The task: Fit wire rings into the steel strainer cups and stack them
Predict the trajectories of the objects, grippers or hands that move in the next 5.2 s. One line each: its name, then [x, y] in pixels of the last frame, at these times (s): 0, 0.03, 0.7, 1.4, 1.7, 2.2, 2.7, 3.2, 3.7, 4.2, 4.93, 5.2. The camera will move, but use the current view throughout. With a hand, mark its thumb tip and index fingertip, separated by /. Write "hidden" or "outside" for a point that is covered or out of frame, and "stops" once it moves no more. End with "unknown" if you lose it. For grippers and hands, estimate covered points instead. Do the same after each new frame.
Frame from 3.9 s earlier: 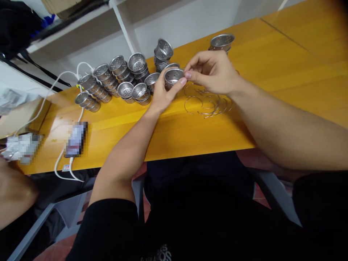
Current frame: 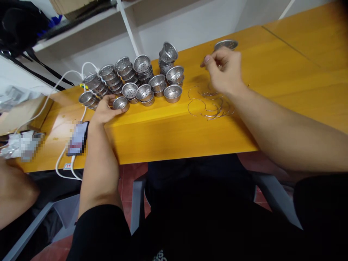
perforated steel strainer cup: [120, 105] [121, 105] [133, 106] stops
perforated steel strainer cup: [226, 46] [226, 46] [226, 46] [225, 51] [223, 51] [176, 72] [178, 73] [207, 67] stops
perforated steel strainer cup: hidden hidden hidden [219, 61] [217, 61] [172, 83] [166, 90] [156, 85] [156, 80] [154, 77] [158, 81] [159, 81]
perforated steel strainer cup: hidden hidden hidden [217, 69] [214, 70] [172, 89] [166, 97] [157, 95] [164, 94] [178, 91] [207, 60] [208, 60]
left hand: [126, 110]/[117, 99] [126, 110]/[117, 99] [136, 115]/[127, 99] [128, 94]/[120, 99] [129, 92]/[121, 93] [169, 102]/[153, 68] [175, 104]/[168, 82] [166, 95]/[157, 78] [156, 84]/[156, 78] [159, 85]/[152, 75] [165, 94]/[152, 71] [166, 94]/[154, 69]
right hand: [198, 55]/[202, 68] [197, 55]/[202, 69] [195, 60]/[200, 70] [224, 62]/[224, 52] [217, 62]/[223, 56] [172, 88]/[178, 83] [180, 88]/[184, 83] [199, 70]/[198, 66] [174, 104]/[168, 83] [177, 103]/[181, 95] [209, 68]/[206, 65] [212, 83]/[210, 83]

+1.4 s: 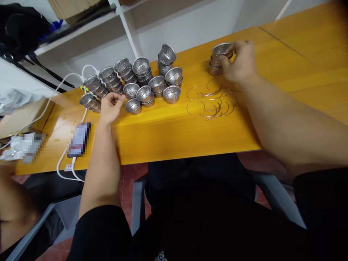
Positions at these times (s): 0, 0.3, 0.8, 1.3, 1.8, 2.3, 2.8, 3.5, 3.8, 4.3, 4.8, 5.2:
perforated steel strainer cup: [222, 51] [220, 52] [174, 73] [176, 74] [205, 68] [204, 70] stops
perforated steel strainer cup: [217, 62] [215, 62] [170, 85] [164, 91] [155, 87] [155, 81] [153, 79] [157, 82] [158, 83] [159, 84] [160, 88] [161, 87]
perforated steel strainer cup: [215, 70] [212, 71] [170, 90] [165, 98] [156, 96] [163, 95] [176, 92] [205, 61] stops
thin wire ring: hidden hidden hidden hidden hidden hidden hidden [208, 89] [208, 89] [205, 89] [194, 74] [176, 77]
left hand: [128, 95]/[120, 100] [128, 93]/[121, 95] [168, 103]/[152, 70] [175, 105]/[167, 83] [165, 95]/[156, 79] [155, 85]/[156, 79] [159, 86]/[151, 76] [164, 95]/[151, 72] [166, 95]/[154, 71] [167, 95]/[156, 71] [172, 97]/[159, 76] [171, 100]/[158, 75]
right hand: [222, 62]/[222, 53] [216, 63]/[221, 56] [171, 89]/[177, 84] [178, 89]/[182, 84] [197, 70]/[197, 67] [173, 105]/[167, 84] [176, 104]/[180, 96] [207, 69]/[204, 66] [210, 83]/[209, 83] [214, 93]/[213, 97] [183, 71]/[190, 72] [172, 80]/[178, 80]

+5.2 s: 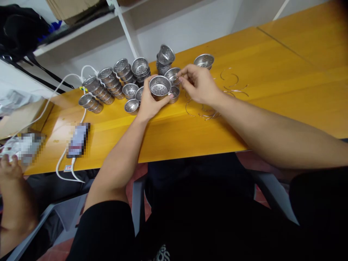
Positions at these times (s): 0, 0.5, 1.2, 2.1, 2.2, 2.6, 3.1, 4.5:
perforated steel strainer cup: [160, 88] [164, 91] [165, 88] [168, 92] [168, 91] [163, 90] [165, 91] [177, 66]
thin wire ring: [175, 78] [177, 79] [173, 82] [172, 86] [172, 86] [167, 91] [168, 92] hidden
left hand: [170, 101]/[157, 76] [172, 102]/[162, 78] [173, 101]/[163, 76] [179, 108]/[169, 79] [179, 107]/[169, 80] [171, 101]/[166, 81] [175, 103]/[169, 81] [164, 94]/[151, 69]
right hand: [171, 81]/[176, 80] [173, 77]/[180, 78] [165, 88]/[178, 86] [165, 87]/[174, 86] [164, 87]/[172, 83] [169, 98]/[172, 88] [168, 100]/[176, 91] [177, 72]/[173, 69]

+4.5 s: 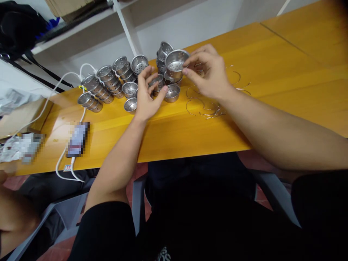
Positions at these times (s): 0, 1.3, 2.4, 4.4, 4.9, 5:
perforated steel strainer cup: [177, 64] [174, 86] stops
perforated steel strainer cup: hidden [205, 59] [140, 76] [158, 86] stops
thin wire ring: hidden [194, 92] [194, 94] [191, 74] [184, 74] [183, 74]
left hand: [164, 93]/[151, 67] [140, 82]/[151, 69] [149, 82]/[128, 63] [169, 98]/[155, 72] [172, 100]/[158, 73] [173, 100]/[159, 74]
right hand: [177, 70]/[174, 66] [204, 67]/[204, 63] [192, 100]/[190, 100] [195, 72]/[188, 75] [183, 74]/[180, 75] [181, 73]/[180, 71]

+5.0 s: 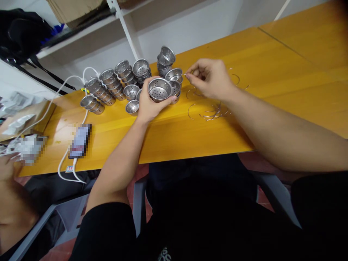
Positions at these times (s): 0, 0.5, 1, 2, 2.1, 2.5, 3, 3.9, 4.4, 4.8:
perforated steel strainer cup: [160, 91] [159, 90] [158, 89] [157, 85] [157, 85] [158, 89] [159, 89] [171, 93] [172, 93] [166, 93]
thin wire ring: [184, 77] [186, 77] [179, 78] [179, 78] [179, 77] [178, 79] [177, 80] [173, 86] [174, 87] [170, 91]
right hand: [181, 75]/[180, 74] [181, 73]/[184, 75] [179, 77]/[180, 78] [179, 76]/[178, 76] [178, 77]/[179, 78] [175, 83]/[185, 81] [175, 83]/[185, 81] [166, 91]/[179, 86] [166, 91]/[179, 87] [175, 101]/[177, 93]

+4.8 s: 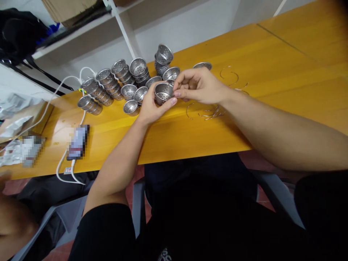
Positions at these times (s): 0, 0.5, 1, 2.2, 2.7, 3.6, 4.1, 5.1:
perforated steel strainer cup: [202, 67] [202, 67] [202, 67] [202, 67] [201, 71] [161, 90] [157, 87] [172, 94]
perforated steel strainer cup: [164, 93] [166, 92] [162, 90] [135, 84] [138, 90] [135, 91] stops
left hand: [173, 106]/[167, 83] [176, 106]/[168, 83] [173, 101]/[163, 78] [143, 84]/[128, 74] [145, 94]/[134, 78] [175, 104]/[162, 77] [169, 98]/[154, 75] [180, 109]/[172, 83]
right hand: [173, 101]/[175, 92] [165, 102]/[176, 92] [166, 98]/[173, 88] [197, 50]/[197, 61] [199, 80]/[202, 74] [166, 103]/[161, 80] [192, 93]/[189, 86] [196, 101]/[200, 99]

